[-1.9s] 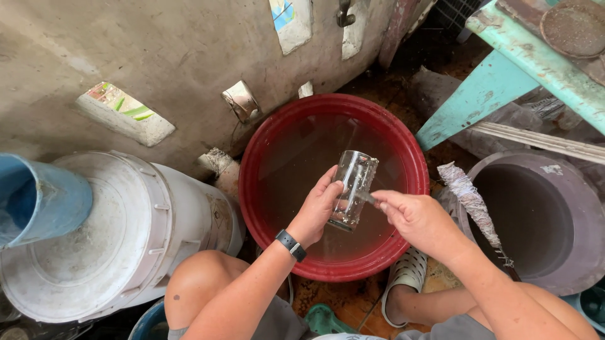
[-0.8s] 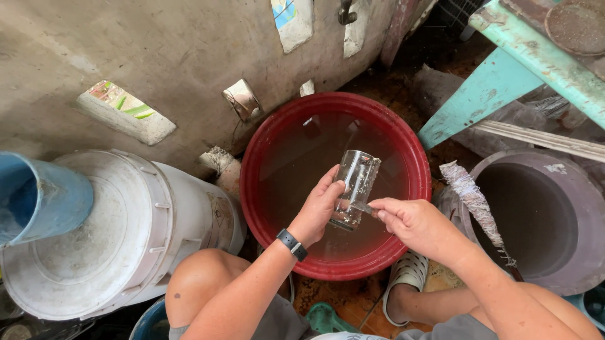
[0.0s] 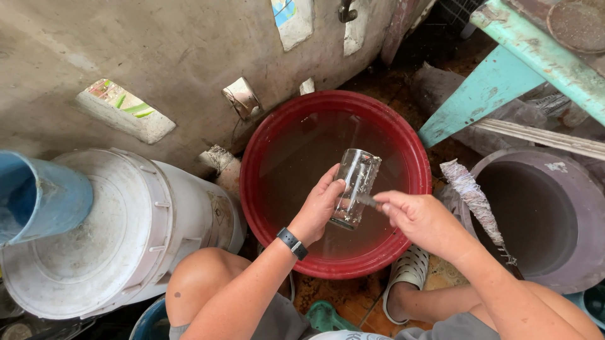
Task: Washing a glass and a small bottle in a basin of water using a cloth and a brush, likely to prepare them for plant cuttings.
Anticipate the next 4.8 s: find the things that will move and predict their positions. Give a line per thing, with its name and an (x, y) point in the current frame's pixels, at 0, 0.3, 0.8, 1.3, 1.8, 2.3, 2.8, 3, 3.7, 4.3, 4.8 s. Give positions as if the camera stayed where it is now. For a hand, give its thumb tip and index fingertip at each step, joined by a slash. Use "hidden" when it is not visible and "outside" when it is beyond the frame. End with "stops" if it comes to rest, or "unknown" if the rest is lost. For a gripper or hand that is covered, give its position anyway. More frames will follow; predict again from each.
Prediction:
small metal scraper blade: (370, 201) (369, 200) (360, 207) (382, 172) (383, 168) (367, 195) (379, 175) (381, 173) (367, 187) (377, 178) (376, 177)
left hand: (347, 180)/(343, 164) (347, 181)/(342, 164) (348, 181)/(344, 162) (349, 184)/(350, 167) (354, 189)/(353, 170) (351, 185)/(354, 170) (358, 192)/(357, 170) (357, 193)/(357, 170) (358, 193)/(356, 174) stops
right hand: (391, 206)/(369, 200) (387, 206)/(369, 198) (375, 218)/(362, 211) (391, 186)/(381, 175) (392, 183)/(383, 170) (381, 207)/(368, 197) (389, 189)/(380, 179) (392, 186)/(383, 176) (380, 200)/(368, 191) (385, 194)/(374, 185) (385, 190)/(376, 180)

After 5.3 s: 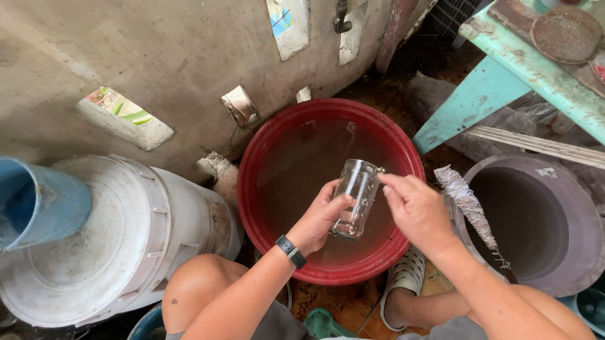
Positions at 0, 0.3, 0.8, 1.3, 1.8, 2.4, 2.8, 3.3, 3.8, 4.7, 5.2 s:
right hand: (386, 191)/(378, 181) (382, 193)/(373, 184) (385, 190)/(377, 180) (391, 190)/(382, 183) (395, 191)/(386, 181) (392, 193)/(380, 188) (398, 190)/(388, 182) (399, 189)/(389, 181) (394, 191)/(383, 185) (400, 189)/(391, 181) (400, 190)/(390, 182)

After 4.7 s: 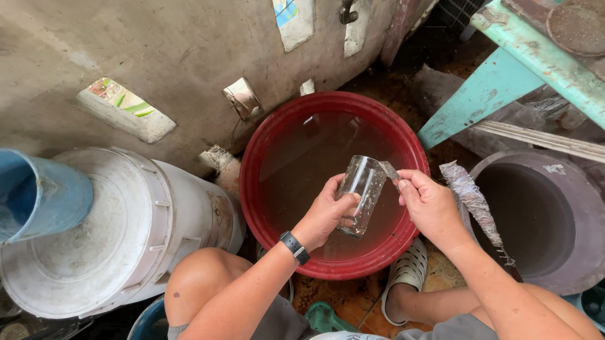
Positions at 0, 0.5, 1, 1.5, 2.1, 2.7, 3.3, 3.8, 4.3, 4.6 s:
clear drinking glass: (360, 195) (360, 196) (360, 196) (360, 195) (359, 194) (356, 193) (348, 183) (350, 189) (356, 191) (357, 192)
small metal scraper blade: (390, 172) (391, 173) (392, 173) (389, 176) (387, 170) (388, 168) (353, 211) (381, 170) (365, 189) (384, 172)
left hand: (361, 197)/(352, 177) (362, 197)/(352, 178) (361, 197)/(351, 178) (362, 197)/(354, 179) (352, 190)/(353, 177) (346, 185)/(354, 180) (334, 176)/(341, 169) (334, 178)/(352, 177) (342, 183)/(354, 175) (340, 183)/(357, 176)
right hand: (405, 185)/(396, 177) (404, 186)/(394, 178) (408, 185)/(397, 178) (403, 186)/(394, 180) (396, 188)/(386, 177) (394, 182)/(388, 170) (367, 221)/(356, 215) (391, 185)/(384, 174) (380, 203)/(365, 190) (390, 192)/(383, 178)

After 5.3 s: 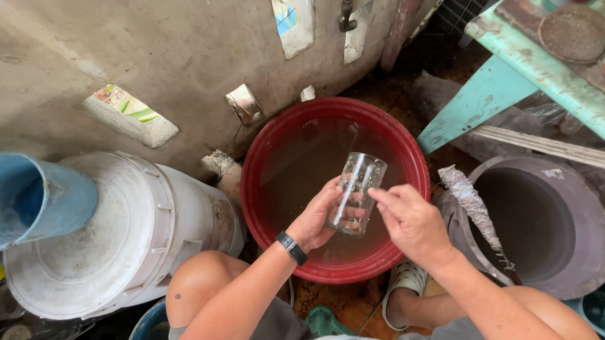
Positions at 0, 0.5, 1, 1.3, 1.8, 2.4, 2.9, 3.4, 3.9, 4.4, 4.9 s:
small metal scraper blade: (369, 191) (379, 183) (387, 167) (383, 180) (383, 181) (388, 173) (358, 206) (390, 170) (360, 200) (388, 169) (357, 208)
right hand: (382, 205)/(370, 194) (387, 200)/(377, 188) (401, 190)/(391, 176) (392, 198)/(382, 185) (390, 199)/(380, 186) (396, 191)/(387, 178) (373, 218)/(360, 209) (400, 186)/(391, 174) (375, 214)/(363, 205) (399, 185)/(391, 173) (370, 219)/(358, 212)

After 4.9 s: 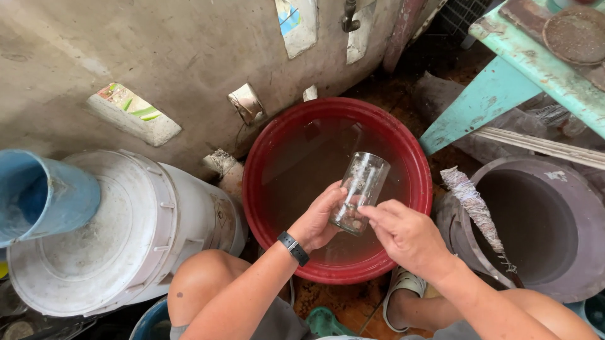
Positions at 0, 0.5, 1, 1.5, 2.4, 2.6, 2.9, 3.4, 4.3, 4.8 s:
small metal scraper blade: (358, 209) (390, 173) (365, 200) (382, 178) (362, 200) (391, 166) (391, 171) (357, 211) (386, 176) (378, 185)
left hand: (348, 191)/(356, 181) (345, 189)/(353, 175) (343, 187)/(352, 174) (347, 188)/(351, 172) (349, 191)/(351, 173) (347, 191)/(351, 174) (346, 190)/(354, 174) (338, 183)/(350, 176) (349, 190)/(356, 179) (350, 189)/(354, 176)
right hand: (371, 220)/(360, 213) (400, 190)/(392, 179) (376, 213)/(364, 204) (392, 193)/(381, 182) (374, 213)/(363, 206) (400, 187)/(391, 175) (400, 187)/(392, 176) (373, 222)/(358, 215) (394, 192)/(384, 182) (387, 198)/(377, 189)

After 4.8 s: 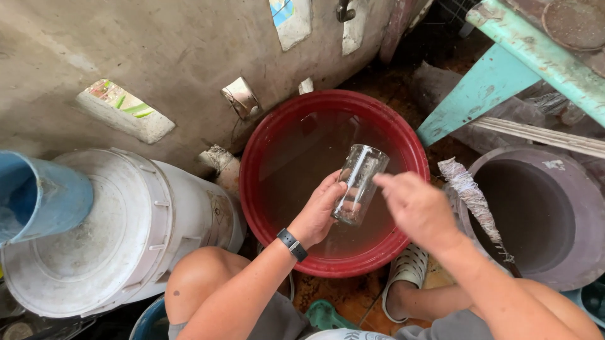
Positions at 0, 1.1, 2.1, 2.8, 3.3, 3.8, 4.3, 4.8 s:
small metal scraper blade: (374, 178) (378, 174) (378, 176) (367, 188) (385, 163) (358, 195) (388, 163) (371, 180)
right hand: (383, 191)/(373, 183) (387, 190)/(376, 180) (386, 190)/(375, 179) (377, 203)/(364, 192) (393, 180)/(385, 168) (374, 206)/(363, 198) (396, 179)/(388, 166) (382, 195)/(370, 185)

